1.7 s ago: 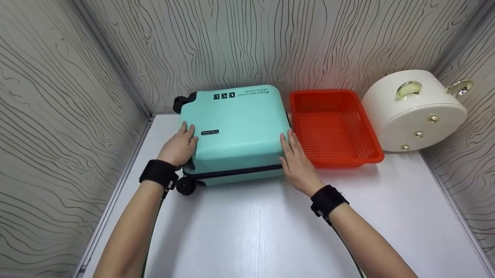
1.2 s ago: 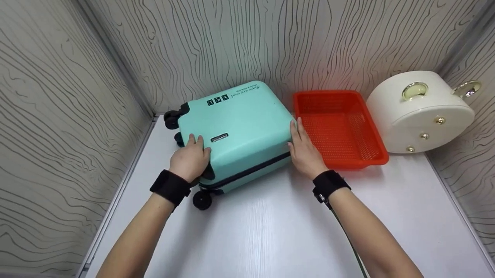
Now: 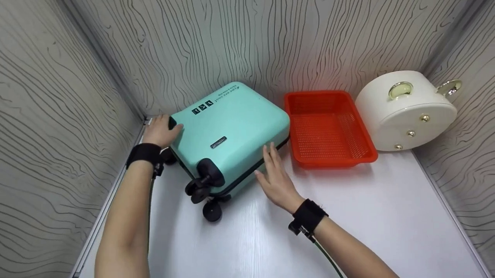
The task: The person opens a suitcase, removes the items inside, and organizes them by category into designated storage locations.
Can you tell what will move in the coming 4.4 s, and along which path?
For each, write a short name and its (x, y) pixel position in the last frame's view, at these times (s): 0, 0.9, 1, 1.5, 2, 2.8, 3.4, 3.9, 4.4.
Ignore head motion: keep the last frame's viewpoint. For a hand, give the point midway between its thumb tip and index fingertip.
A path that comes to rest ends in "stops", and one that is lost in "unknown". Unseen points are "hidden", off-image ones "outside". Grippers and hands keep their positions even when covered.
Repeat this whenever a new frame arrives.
mint green suitcase: (229, 139) (229, 138) (230, 138) (230, 138) (230, 137) (233, 135) (237, 132) stops
left hand: (180, 125) (182, 126) (182, 128) (184, 133) (190, 141) (193, 146) (203, 149) (203, 136) (239, 151)
right hand: (266, 164) (257, 164) (259, 163) (265, 157) (277, 144) (278, 151) (288, 142) (289, 184) (288, 186)

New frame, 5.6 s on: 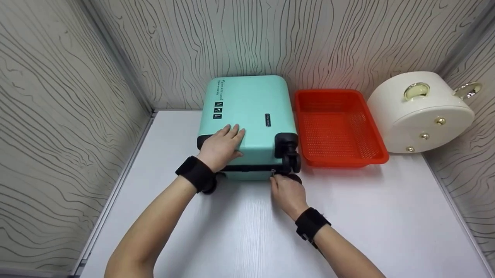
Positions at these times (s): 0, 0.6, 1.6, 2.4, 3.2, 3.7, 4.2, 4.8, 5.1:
right hand: (279, 190) (264, 190) (244, 193) (233, 193) (267, 149) (262, 152) (263, 152) (236, 151) (235, 151)

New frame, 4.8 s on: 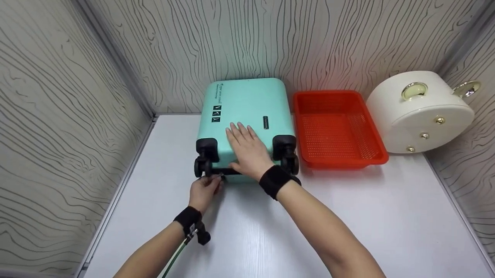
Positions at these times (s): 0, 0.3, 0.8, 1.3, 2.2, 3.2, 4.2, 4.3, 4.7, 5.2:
left hand: (226, 184) (225, 184) (212, 183) (201, 172) (203, 161) (201, 160) (236, 161) (236, 161) unknown

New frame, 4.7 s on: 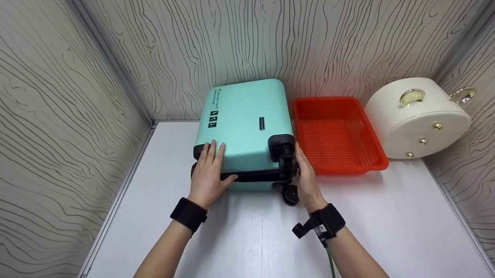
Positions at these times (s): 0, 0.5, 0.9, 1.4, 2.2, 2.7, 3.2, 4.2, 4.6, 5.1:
mint green suitcase: (244, 137) (241, 135) (235, 135) (224, 138) (208, 141) (207, 143) (205, 144) (197, 145) stops
right hand: (304, 154) (301, 143) (288, 141) (294, 185) (292, 186) (291, 186) (289, 186) (281, 189) (285, 189) (318, 173)

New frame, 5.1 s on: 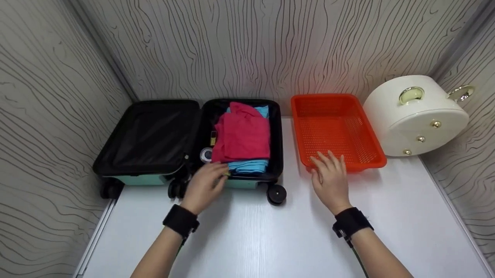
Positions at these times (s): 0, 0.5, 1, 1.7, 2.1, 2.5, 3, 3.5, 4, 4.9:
orange plastic basket: (336, 134) (334, 134) (323, 137) stops
left hand: (232, 177) (249, 183) (250, 182) (248, 175) (234, 150) (233, 147) (234, 154) (234, 151) (230, 149) (240, 147)
right hand: (317, 171) (320, 172) (309, 176) (305, 175) (292, 155) (276, 145) (272, 147) (266, 145) stops

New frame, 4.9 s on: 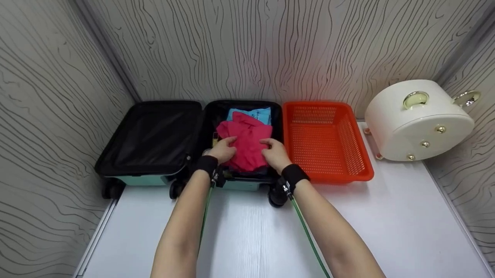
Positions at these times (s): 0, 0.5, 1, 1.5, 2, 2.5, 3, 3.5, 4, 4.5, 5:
folded pink garment: (245, 141) (263, 135) (305, 118) (321, 134) (321, 145) stops
folded blue garment with stripes: (254, 115) (254, 115) (254, 115) (254, 115) (254, 115) (254, 115) (254, 115) (254, 115) (248, 141) (249, 140) (249, 136)
left hand: (242, 149) (256, 136) (296, 128) (317, 144) (317, 149) (304, 138) (263, 128) (231, 143) (232, 148) (233, 148) (232, 141)
right hand: (267, 151) (287, 139) (332, 128) (347, 146) (344, 157) (336, 147) (298, 132) (276, 147) (272, 153) stops

